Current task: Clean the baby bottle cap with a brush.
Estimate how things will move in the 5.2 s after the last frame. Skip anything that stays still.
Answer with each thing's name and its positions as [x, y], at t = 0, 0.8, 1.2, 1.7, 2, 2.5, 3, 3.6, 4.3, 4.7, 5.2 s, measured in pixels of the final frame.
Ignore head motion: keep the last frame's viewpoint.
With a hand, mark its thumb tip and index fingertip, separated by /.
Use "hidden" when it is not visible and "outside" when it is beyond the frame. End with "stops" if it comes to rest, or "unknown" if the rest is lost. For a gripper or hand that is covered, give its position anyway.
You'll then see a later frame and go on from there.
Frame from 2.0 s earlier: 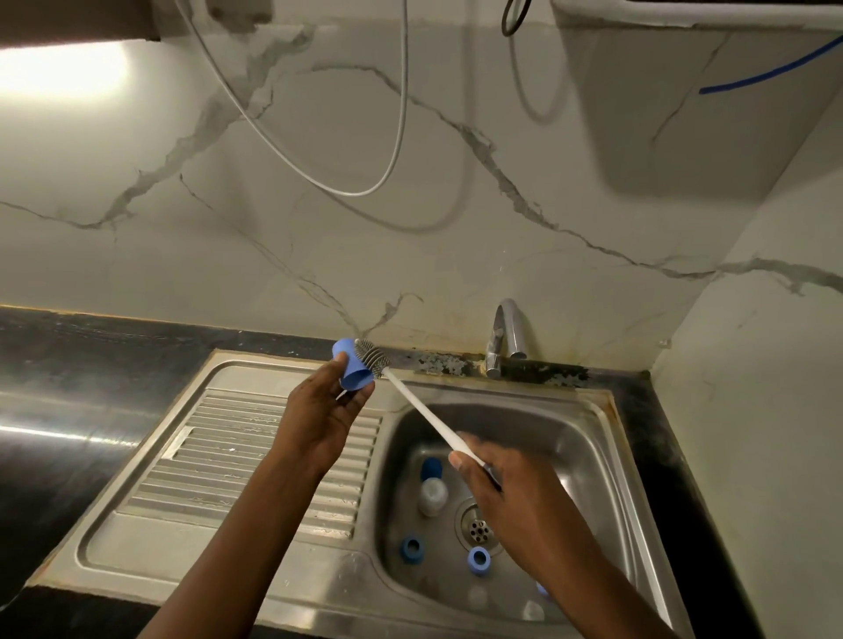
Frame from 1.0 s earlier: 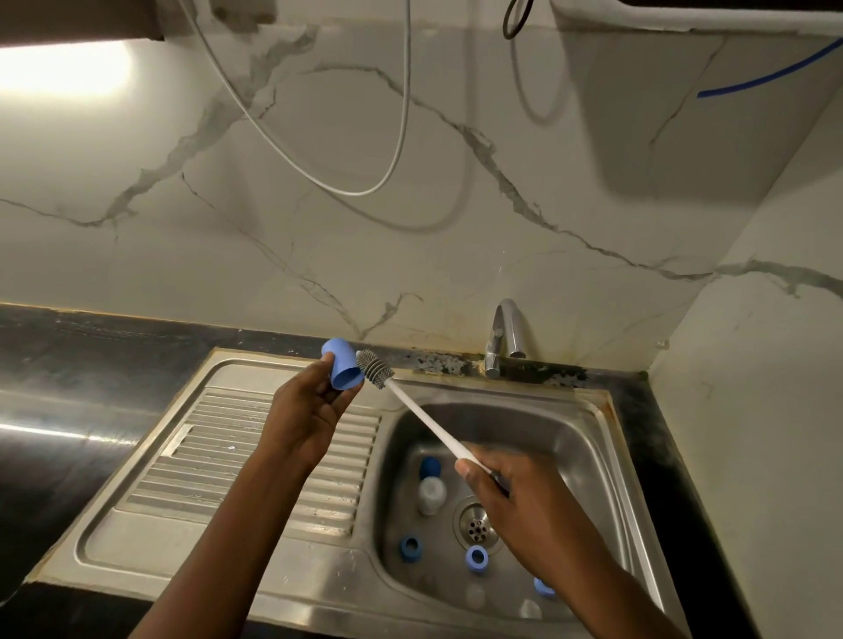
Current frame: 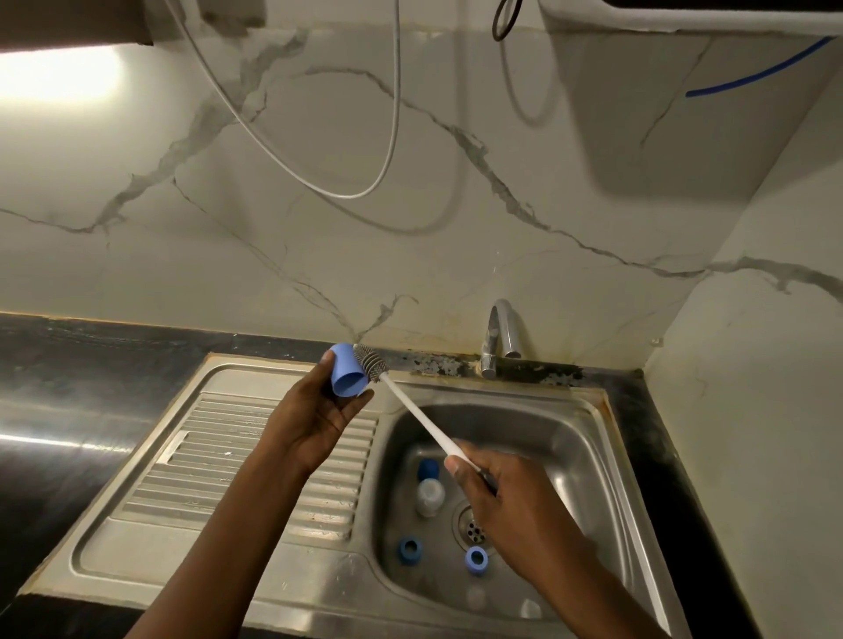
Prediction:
light blue bottle cap: [346, 370] [331, 362] [360, 372] [337, 387] [346, 392] [343, 373] [341, 372] [332, 389] [349, 383] [359, 380] [369, 395]
white-handled bottle brush: [424, 419] [423, 426] [418, 416] [413, 408] [414, 402] [402, 428] [406, 424] [408, 407] [412, 434] [422, 422] [442, 456]
left hand: [336, 358]/[352, 361] [316, 355]/[335, 358] [347, 365]/[356, 366] [330, 360]/[334, 382] [338, 366]/[339, 386] [327, 356]/[343, 360] [321, 364]/[342, 361] [325, 366]/[324, 382] [335, 360]/[339, 369] [353, 361]/[345, 369] [361, 373]/[358, 383]
right hand: [453, 458]/[443, 440] [457, 459]/[444, 456] [447, 439]/[434, 445] [496, 468]/[456, 399] [464, 442]/[444, 385] [440, 443]/[430, 465] [441, 444]/[418, 458] [459, 443]/[440, 384] [443, 459]/[429, 452] [456, 451]/[449, 424] [478, 485]/[465, 478]

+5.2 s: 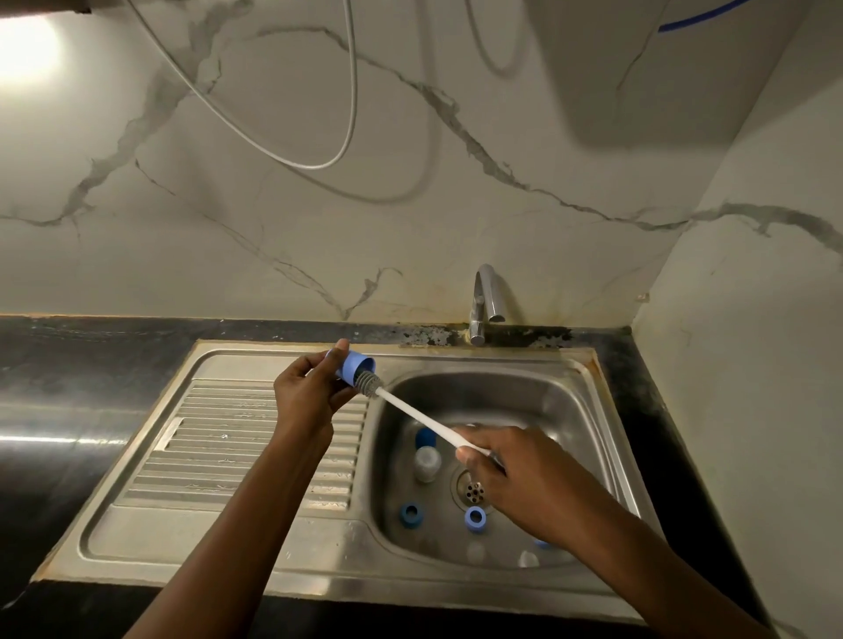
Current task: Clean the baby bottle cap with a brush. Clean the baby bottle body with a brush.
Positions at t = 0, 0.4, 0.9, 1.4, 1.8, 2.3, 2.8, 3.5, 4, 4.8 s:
light blue bottle cap: [353, 368] [404, 386] [457, 388] [523, 415] [539, 436] [537, 441] [539, 441] [539, 441] hidden hidden
white-handled bottle brush: [427, 420] [478, 419] [548, 451] [607, 436] [618, 439] [624, 439] [620, 436] [580, 395] [472, 370] [393, 351]
translucent baby bottle body: hidden hidden hidden [566, 483] [566, 483] [566, 483] [566, 483] [526, 411] [414, 342] [347, 341]
left hand: [343, 346]/[342, 357] [399, 370]/[393, 379] [452, 370]/[447, 379] [528, 414]/[525, 412] [546, 448]/[536, 431] [543, 449]/[533, 428] [571, 488]/[556, 456] [508, 397]/[511, 382] [406, 342]/[408, 340] [332, 333]/[348, 333]
right hand: [463, 446]/[451, 440] [517, 441]/[505, 410] [587, 483]/[568, 463] [646, 478]/[632, 452] [654, 474]/[640, 458] [661, 474]/[650, 460] [655, 470]/[646, 454] [618, 440]/[605, 413] [504, 412]/[491, 393] [423, 388]/[417, 365]

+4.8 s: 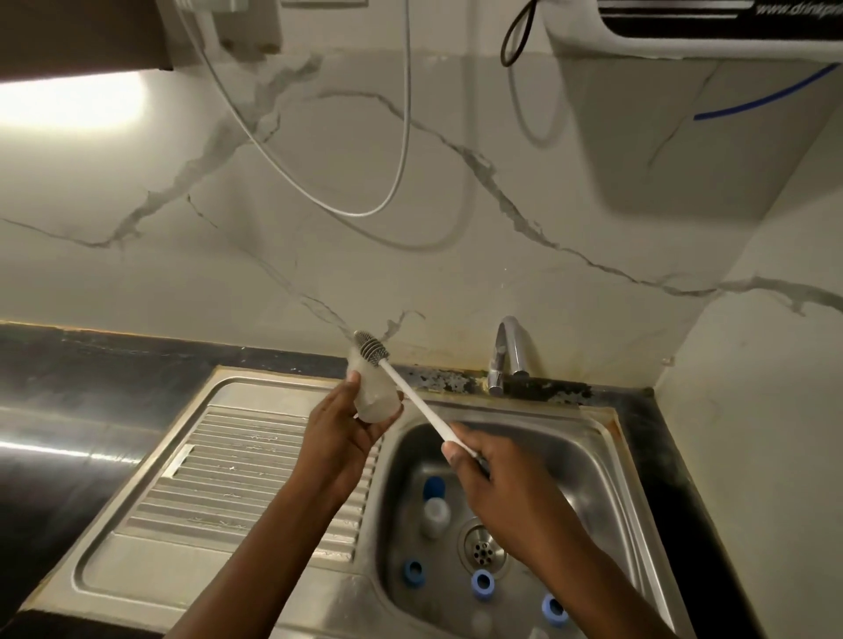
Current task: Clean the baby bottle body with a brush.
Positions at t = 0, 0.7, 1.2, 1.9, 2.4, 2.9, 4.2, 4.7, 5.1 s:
white-handled bottle brush: [419, 402] [410, 387] [413, 420] [413, 422] [419, 395] [415, 420] [409, 395] [420, 411] [411, 395]
translucent baby bottle body: [373, 386] [361, 376] [342, 362] [329, 360] [365, 379] [345, 370] [360, 381] [355, 370] [362, 381]
left hand: [359, 377]/[372, 377] [350, 366]/[371, 362] [329, 355]/[343, 354] [318, 350]/[333, 352] [354, 370]/[369, 371] [332, 361]/[347, 363] [355, 368]/[365, 367] [343, 366]/[358, 369] [352, 367]/[365, 371]
right hand: [448, 444]/[442, 418] [437, 432]/[434, 409] [448, 461]/[435, 437] [446, 463]/[434, 439] [447, 436]/[443, 412] [452, 463]/[446, 427] [443, 441]/[436, 418] [452, 454]/[443, 434] [445, 435]/[439, 414]

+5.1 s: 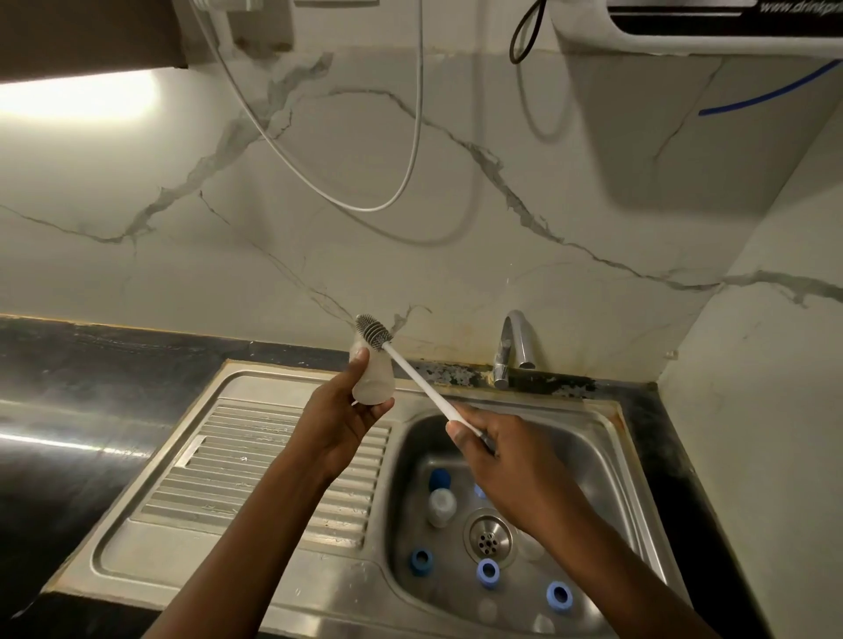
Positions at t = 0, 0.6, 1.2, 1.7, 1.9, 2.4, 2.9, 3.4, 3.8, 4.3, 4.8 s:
white-handled bottle brush: [421, 383] [429, 389] [421, 395] [420, 379] [421, 396] [414, 377] [431, 377] [428, 393] [426, 384] [446, 391] [439, 396]
translucent baby bottle body: [373, 370] [369, 360] [346, 351] [371, 357] [339, 348] [364, 354] [370, 354] [361, 373] [380, 387] [350, 359] [377, 376]
left hand: [363, 356]/[375, 362] [354, 358]/[375, 357] [339, 346]/[356, 346] [362, 346]/[384, 348] [329, 337]/[354, 333] [354, 345]/[377, 347] [358, 347]/[388, 352] [367, 366]/[360, 356] [399, 384]/[382, 355] [366, 359]/[346, 328] [395, 385]/[375, 342]
right hand: [455, 421]/[448, 401] [458, 429]/[452, 434] [449, 441]/[443, 416] [449, 424]/[443, 404] [458, 442]/[453, 411] [444, 423]/[438, 399] [465, 422]/[460, 398] [468, 431]/[463, 409] [462, 418]/[462, 387] [479, 433]/[472, 407] [459, 425]/[455, 437]

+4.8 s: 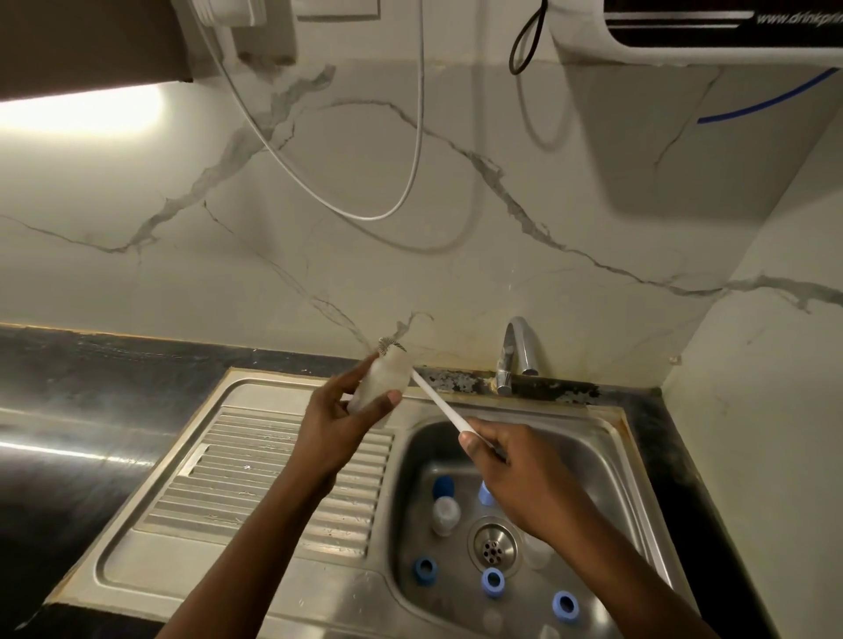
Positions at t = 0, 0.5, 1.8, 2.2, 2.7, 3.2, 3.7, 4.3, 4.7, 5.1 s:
white-handled bottle brush: [443, 404] [439, 417] [427, 409] [433, 425] [431, 407] [434, 401] [435, 408] [451, 421] [436, 435] [436, 418]
translucent baby bottle body: [381, 385] [348, 366] [348, 384] [334, 382] [358, 387] [362, 385] [350, 381] [338, 380] [348, 393] [359, 381]
left hand: [398, 394]/[378, 351] [353, 366]/[343, 348] [336, 377]/[362, 394] [326, 374]/[352, 394] [343, 372]/[357, 389] [358, 381]/[355, 370] [362, 397]/[345, 364] [326, 388]/[321, 367] [330, 375]/[347, 370] [339, 362]/[353, 363]
right hand: [463, 434]/[458, 446] [464, 454]/[452, 435] [461, 449]/[453, 434] [467, 464]/[458, 431] [468, 452]/[458, 433] [465, 438]/[457, 425] [467, 440]/[462, 422] [486, 452]/[475, 432] [474, 465]/[462, 455] [475, 457]/[464, 416]

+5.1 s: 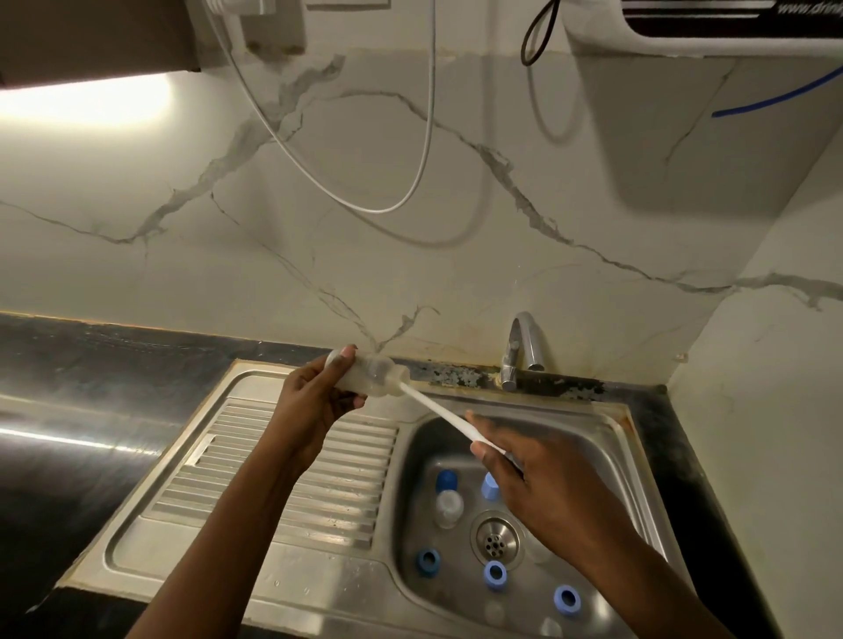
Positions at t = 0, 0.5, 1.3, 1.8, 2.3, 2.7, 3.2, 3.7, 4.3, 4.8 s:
white-handled bottle brush: [443, 411] [451, 416] [445, 401] [449, 442] [455, 424] [438, 453] [453, 435] [436, 454] [443, 454] [463, 452]
translucent baby bottle body: [366, 373] [382, 380] [368, 394] [376, 399] [385, 390] [368, 397] [379, 404] [365, 403] [366, 401] [358, 403]
left hand: [347, 354]/[360, 355] [365, 358]/[375, 365] [354, 366]/[368, 386] [362, 371]/[374, 379] [369, 362]/[378, 376] [352, 361]/[369, 364] [359, 373]/[379, 379] [345, 372]/[366, 376] [350, 370]/[363, 370] [341, 372]/[358, 378]
right hand: [482, 449]/[470, 409] [479, 441]/[469, 401] [505, 445]/[478, 390] [477, 457]/[463, 441] [479, 443]/[467, 411] [474, 474]/[454, 468] [488, 460]/[471, 432] [478, 476]/[455, 466] [481, 484]/[464, 464] [508, 483]/[489, 440]

